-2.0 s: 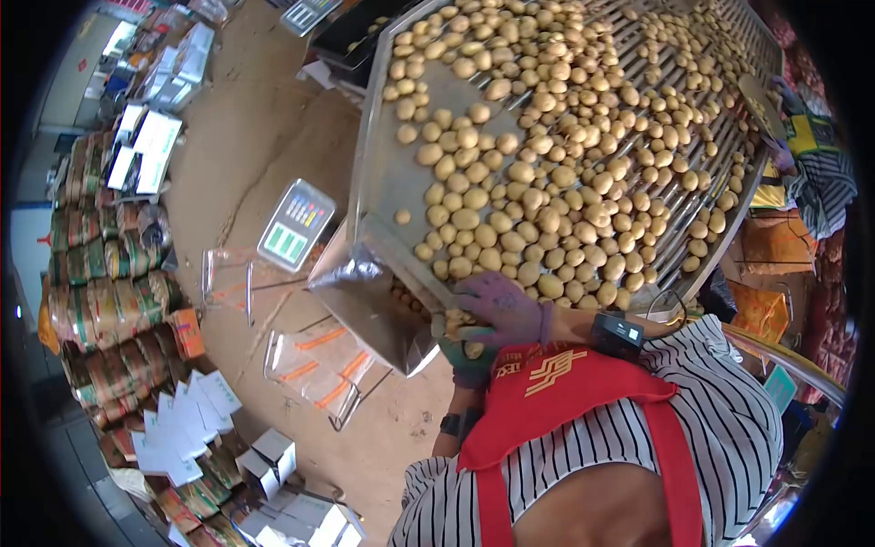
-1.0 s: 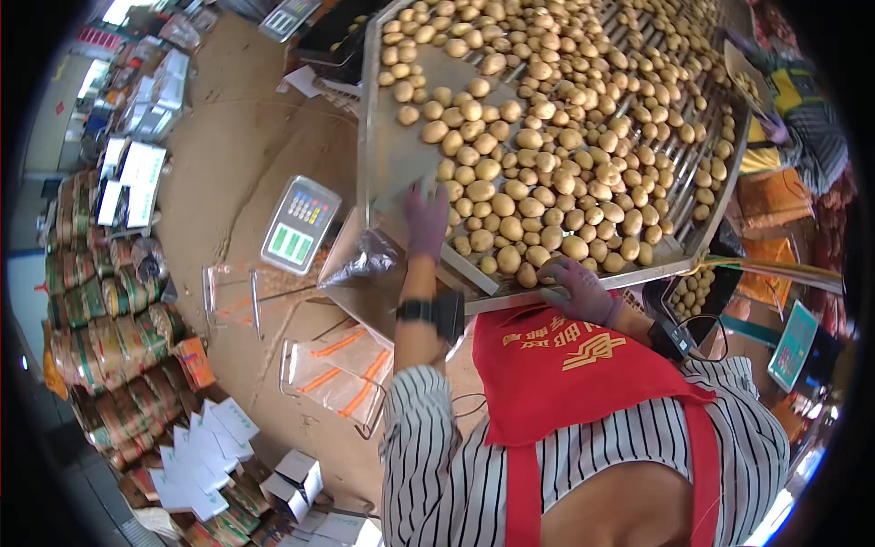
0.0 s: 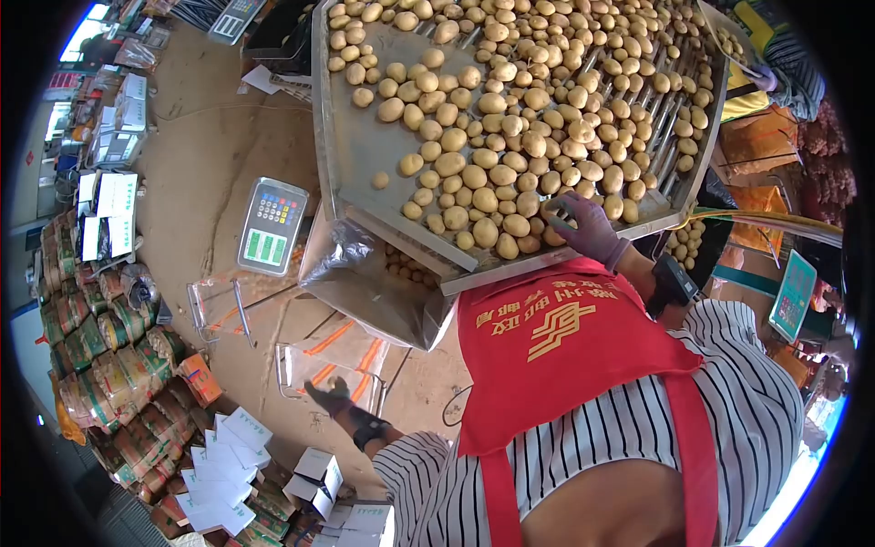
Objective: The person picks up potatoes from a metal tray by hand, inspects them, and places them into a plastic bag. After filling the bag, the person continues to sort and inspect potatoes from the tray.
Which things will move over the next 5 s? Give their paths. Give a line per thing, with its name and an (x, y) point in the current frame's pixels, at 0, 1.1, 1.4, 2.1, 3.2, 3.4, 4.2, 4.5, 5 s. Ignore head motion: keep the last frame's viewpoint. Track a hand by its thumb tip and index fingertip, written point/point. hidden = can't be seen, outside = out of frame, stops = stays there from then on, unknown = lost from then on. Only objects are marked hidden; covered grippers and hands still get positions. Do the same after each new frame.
beige scoop: (729, 38) (729, 38) (729, 38) (729, 38) (410, 234) (320, 296) (183, 343) (194, 269) (660, 26)
batch of small potatoes: (731, 44) (731, 44) (731, 44) (731, 44) (420, 238) (336, 294) hidden hidden hidden
pair of yellow potatoes: hidden (484, 182) (578, 250) (611, 261) hidden hidden hidden hidden hidden
left hand: (317, 372)/(310, 368) (494, 197)/(477, 174) (492, 253)/(479, 225) (548, 245)/(548, 224) (374, 290)/(376, 272) (326, 363)/(326, 342) (483, 419)/(484, 409) (439, 408)/(441, 400) (421, 329)/(403, 315)
right hand: (552, 226)/(551, 207) (591, 246)/(586, 230) (580, 218)/(565, 225) (622, 248)/(598, 240) (533, 196)/(518, 171) (414, 261)/(405, 234) (214, 315)/(208, 313) (266, 242)/(273, 232) (646, 71)/(649, 72)

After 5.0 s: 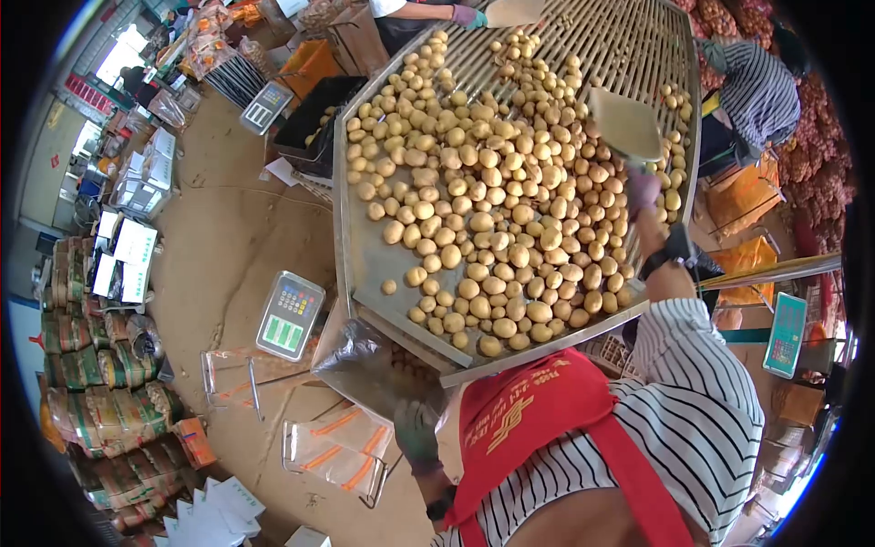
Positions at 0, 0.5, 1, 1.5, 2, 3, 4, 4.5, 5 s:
beige scoop: (625, 126) (653, 145) stops
pair of yellow potatoes: hidden hidden hidden (528, 313) (544, 316) (535, 306) (690, 327) hidden hidden
round potato: hidden hidden hidden hidden hidden (403, 230) (435, 300) (555, 338) (557, 347)
left hand: (422, 414)/(406, 401) (424, 299)/(416, 292) (464, 264)/(458, 247) (446, 284)/(444, 273) (416, 242)/(411, 221) (410, 232)/(400, 222) (431, 267)/(456, 272) (486, 288)/(479, 286) (482, 295)/(468, 268)
right hand: (617, 170)/(620, 171) (648, 224)/(652, 218) (573, 305)/(571, 301) (533, 297)/(522, 297) (533, 314)/(527, 298) (535, 293)/(520, 302) (694, 331)/(693, 324) (553, 320)/(545, 327) (550, 351)/(544, 335)

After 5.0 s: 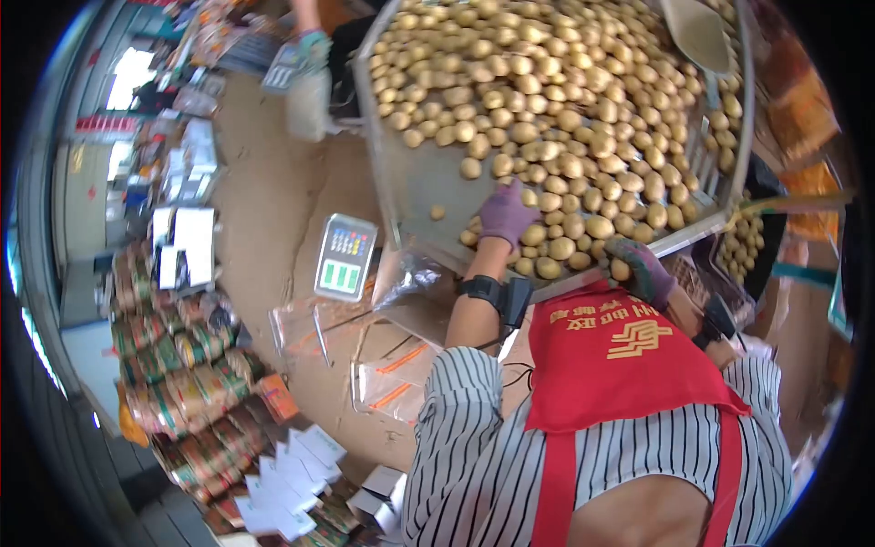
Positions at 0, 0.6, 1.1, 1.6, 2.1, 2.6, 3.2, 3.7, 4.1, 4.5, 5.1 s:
round potato: (619, 268) (588, 271) (551, 295) (680, 345) hidden hidden hidden hidden hidden hidden hidden
large oval potato: hidden hidden (478, 301) (562, 366) (509, 453) (428, 494) (446, 443) hidden hidden hidden hidden
left hand: (535, 212)/(517, 184) (520, 221)/(502, 211) (455, 293)/(477, 275) (547, 352)/(567, 341) (494, 447)/(508, 440) (435, 499)/(426, 487) (361, 459)/(369, 453) (336, 439)/(340, 433) (319, 425)/(326, 422) (286, 350)/(285, 343) (287, 344)/(288, 342)
right hand: (611, 273)/(605, 255) (576, 251)/(565, 254) (567, 274)/(543, 274) (680, 338)/(678, 325) (703, 350)/(704, 331) (432, 505)/(420, 491) (446, 438)/(444, 437) (588, 506)/(596, 492) (344, 403)/(348, 393) (293, 347)/(298, 342) (368, 306)/(374, 301)

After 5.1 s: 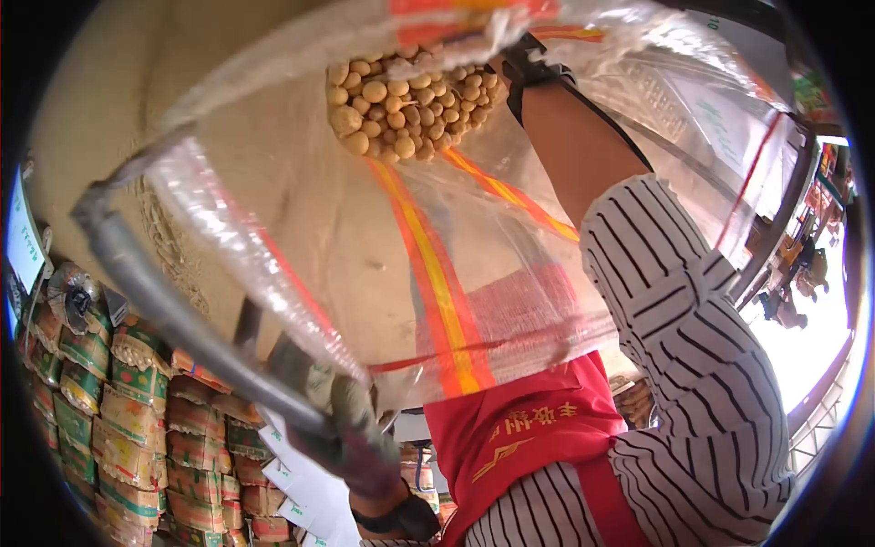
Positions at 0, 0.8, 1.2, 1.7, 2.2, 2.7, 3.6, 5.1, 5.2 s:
clear orange-striped bag on metal stand: (437, 205) (444, 208) (438, 209) (453, 216) (473, 208) (533, 186) stops
handful of yellow potatoes: hidden hidden hidden hidden hidden (703, 453) (725, 325) (723, 324) (716, 322)
left hand: (339, 380)/(309, 352) (354, 386)/(323, 363) (356, 395)/(325, 364) (341, 405)/(302, 371) (340, 396)/(307, 346) (503, 446)/(479, 392) (496, 160)/(484, 131) (481, 123)/(475, 105) (469, 112)/(457, 91)
right hand: (467, 91)/(467, 78) (416, 47)/(417, 31) (432, 58)/(430, 41) (352, 134)/(343, 119) (403, 142)/(400, 129) (706, 481)/(690, 433) (732, 346)/(726, 293) (724, 332)/(709, 287) (724, 329)/(709, 286)

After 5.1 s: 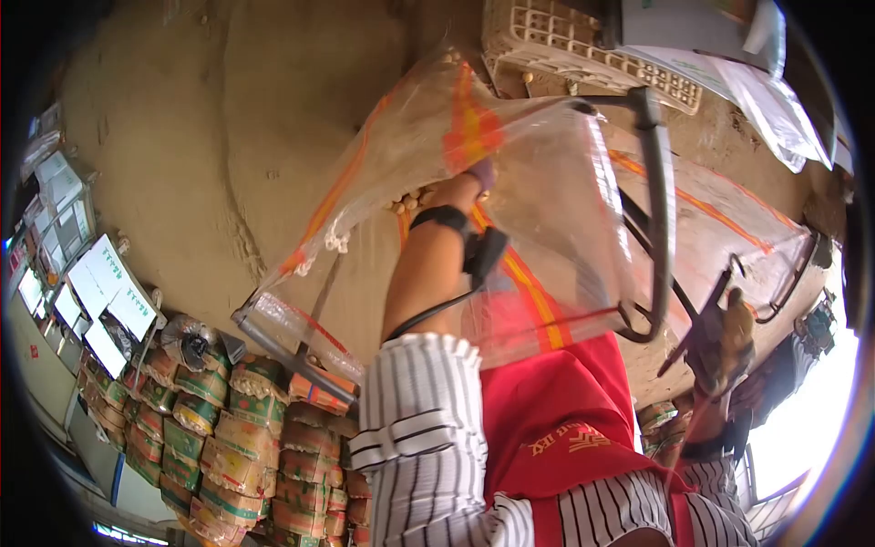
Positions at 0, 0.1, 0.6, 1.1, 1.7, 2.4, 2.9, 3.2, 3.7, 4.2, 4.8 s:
handful of yellow potatoes: (737, 325) (729, 323) (742, 432) (795, 426) hidden hidden hidden (784, 329) hidden hidden hidden
left hand: (483, 167)/(479, 150) (457, 168)/(449, 151) (529, 425)/(505, 391) (777, 409)/(777, 392) unknown
right hand: (738, 334)/(718, 283) (738, 331)/(718, 281) (754, 429)/(754, 394) (808, 417)/(812, 406) unknown

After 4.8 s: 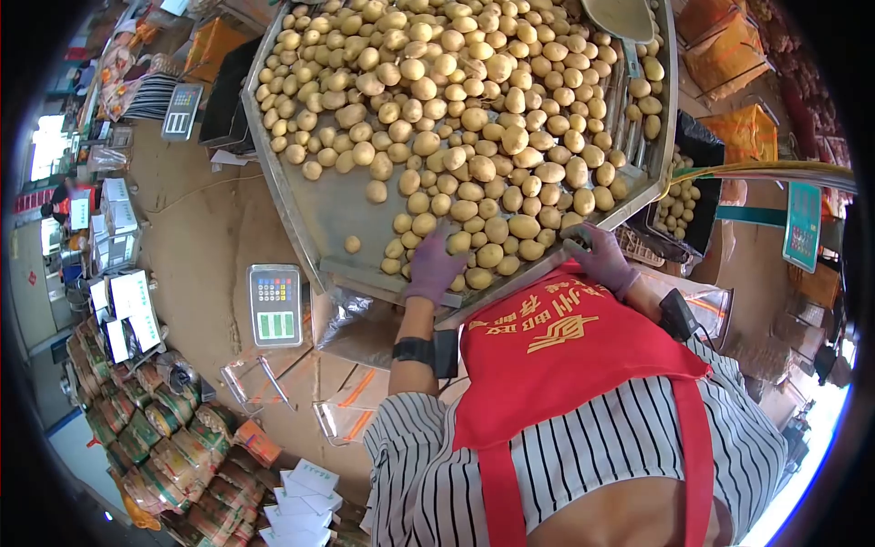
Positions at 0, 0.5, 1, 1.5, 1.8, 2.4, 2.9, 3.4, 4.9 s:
handful of large potatoes: hidden (542, 235) (570, 260) (582, 244) (576, 239) (688, 202) hidden hidden hidden
left hand: (455, 252)/(446, 226) (515, 250)/(525, 258) (457, 227)/(441, 221) (478, 203)/(466, 196) (504, 216)/(523, 225) (504, 190)/(495, 158) (514, 205)/(520, 212) (475, 276)/(469, 256) (421, 238)/(424, 233)
right hand: (568, 248)/(568, 238) (536, 235)/(523, 232) (563, 238)/(545, 245) (585, 219)/(563, 226) (587, 207)/(554, 217) (706, 226)/(687, 216) (570, 203)/(568, 196) (521, 247)/(512, 223) (634, 228)/(615, 220)

